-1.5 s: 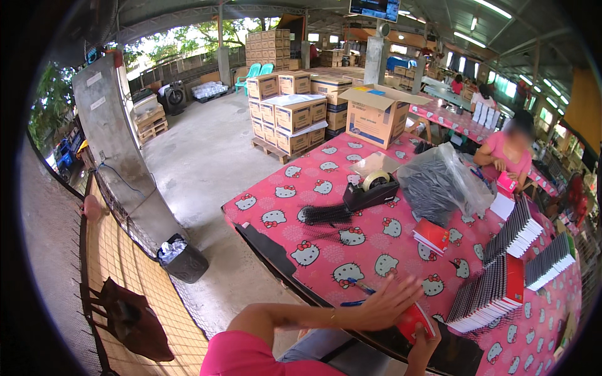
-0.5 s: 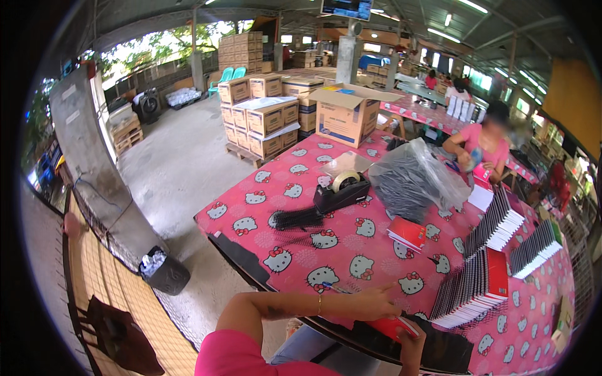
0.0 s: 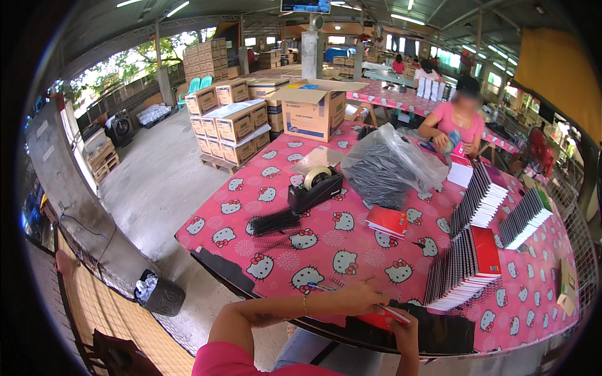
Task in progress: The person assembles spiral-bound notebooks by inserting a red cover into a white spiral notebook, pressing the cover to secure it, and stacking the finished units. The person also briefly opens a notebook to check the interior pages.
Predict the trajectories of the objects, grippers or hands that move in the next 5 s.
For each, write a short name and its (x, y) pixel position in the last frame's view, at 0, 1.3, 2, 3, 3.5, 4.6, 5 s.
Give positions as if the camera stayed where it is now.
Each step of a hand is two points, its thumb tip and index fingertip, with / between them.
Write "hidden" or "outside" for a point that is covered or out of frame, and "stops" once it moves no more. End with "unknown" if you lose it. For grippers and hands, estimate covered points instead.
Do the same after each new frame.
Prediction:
red notebook: (381, 317) (376, 299) (384, 296) (368, 296) (376, 296) (488, 248) (488, 248)
blue-handled pliers: (322, 288) (322, 288) (322, 288) (347, 308) (330, 290) (338, 290) (338, 290)
left hand: (380, 313)/(383, 304) (390, 327)/(399, 292) (382, 313)/(387, 292) (343, 296)/(353, 304) (330, 294)/(335, 281) (401, 219)/(406, 211) (382, 235)/(388, 225)
right hand: (386, 320)/(387, 310) (381, 308)/(380, 301) (368, 320)/(389, 293) (374, 297)/(378, 290) (391, 304)/(393, 295) (494, 276)/(501, 266) (398, 309)/(409, 289)

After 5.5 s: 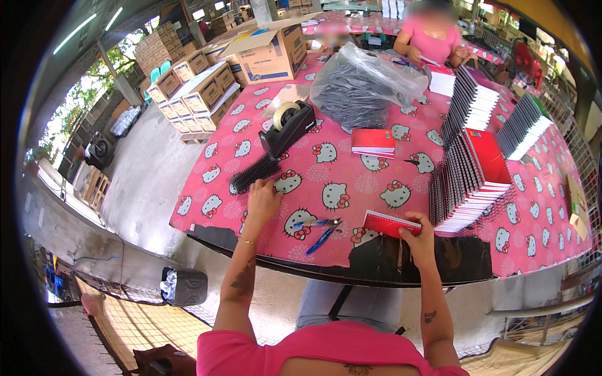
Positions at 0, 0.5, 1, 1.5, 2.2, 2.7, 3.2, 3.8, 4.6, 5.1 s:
red notebook: (390, 225) (385, 225) (386, 226) (383, 237) (390, 232) (388, 232) (392, 232) (388, 242) (392, 240) (368, 229)
black spiral coil: hidden (270, 171) (329, 208) (331, 209) (329, 191) (339, 197) (366, 196) (377, 222) (386, 226) (374, 218)
left hand: (277, 191)/(274, 185) (290, 177)/(286, 172) (352, 217)/(356, 207) (363, 230)/(363, 220) (371, 218)/(371, 194) (363, 223)/(372, 210) (375, 250)/(368, 213) (377, 242)/(375, 201) (396, 256)/(392, 213) (397, 273)/(397, 227)
right hand: (399, 229)/(404, 218) (393, 229)/(392, 219) (392, 232)/(390, 222) (392, 240)/(388, 230) (396, 236)/(395, 224) (394, 236)/(392, 224) (392, 232)/(393, 219) (388, 240)/(388, 226) (385, 244)/(388, 223) (379, 244)/(382, 222)

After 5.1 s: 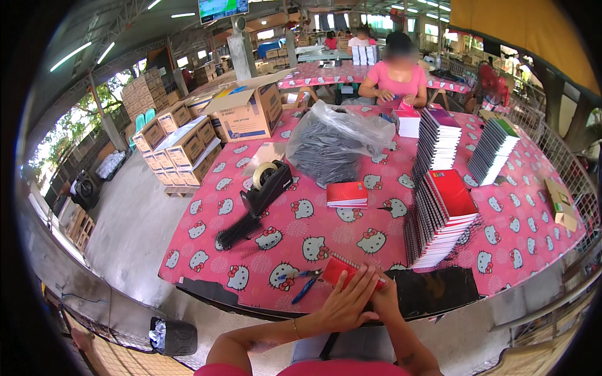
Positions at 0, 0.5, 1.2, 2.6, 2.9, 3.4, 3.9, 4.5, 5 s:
red notebook: (348, 275) (369, 268) (359, 282) (359, 275) (358, 277) (371, 276) (454, 193) stops
red notebook: (346, 192) (346, 192) (346, 192) (346, 192) (346, 192) (346, 192) (346, 192) (347, 188) (373, 276)
blue-handled pliers: (304, 282) (304, 282) (304, 282) (341, 289) (343, 282) (290, 270) stops
black spiral coil: (353, 265) (375, 264) hidden hidden hidden hidden hidden hidden hidden
left hand: (380, 311)/(374, 270) (374, 295)/(370, 266) (351, 283)/(355, 272) (335, 278)/(346, 285) (344, 285)/(344, 277) (362, 276)/(371, 263) (443, 194)/(439, 185) (346, 198)/(351, 190) (356, 268)/(363, 253)
right hand: (361, 287)/(362, 268) (361, 290)/(371, 265) (362, 283)/(363, 271) (363, 272)/(365, 265) (363, 272)/(365, 266) (377, 279)/(379, 270) (480, 207)/(475, 199) (460, 277)/(462, 266) (382, 279)/(386, 270)

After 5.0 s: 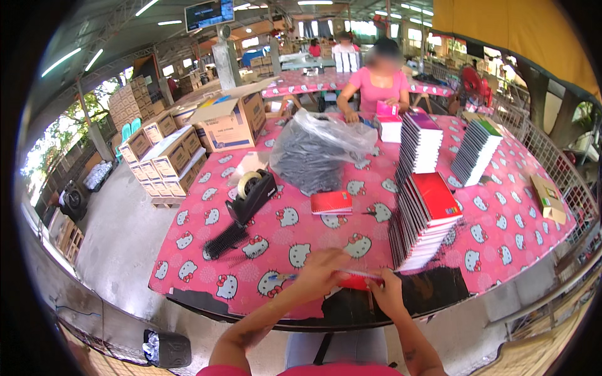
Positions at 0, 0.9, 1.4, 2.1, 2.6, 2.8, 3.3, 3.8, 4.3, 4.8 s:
red notebook: (357, 279) (350, 283) (349, 284) (348, 290) (349, 290) (349, 289) (350, 289) (351, 291) (348, 292) (346, 295)
black spiral coil: hidden (294, 264) (299, 269) (302, 272) (301, 272) (301, 271) (305, 272) stops
left hand: (339, 272)/(345, 258) (311, 276)/(311, 267) (313, 278)/(314, 272) (321, 281)/(321, 277) (322, 285)/(325, 277) (329, 286)/(327, 277) (325, 283)/(327, 275) (327, 289)/(329, 280) (328, 294)/(327, 285) (337, 292)/(322, 259)
right hand: (367, 282)/(370, 273) (355, 290)/(354, 281) (355, 288)/(353, 280) (356, 295)/(353, 284) (355, 296)/(352, 285) (356, 295)/(352, 285) (355, 295)/(351, 284) (355, 297)/(351, 287) (355, 298)/(350, 288) (351, 296)/(349, 286)

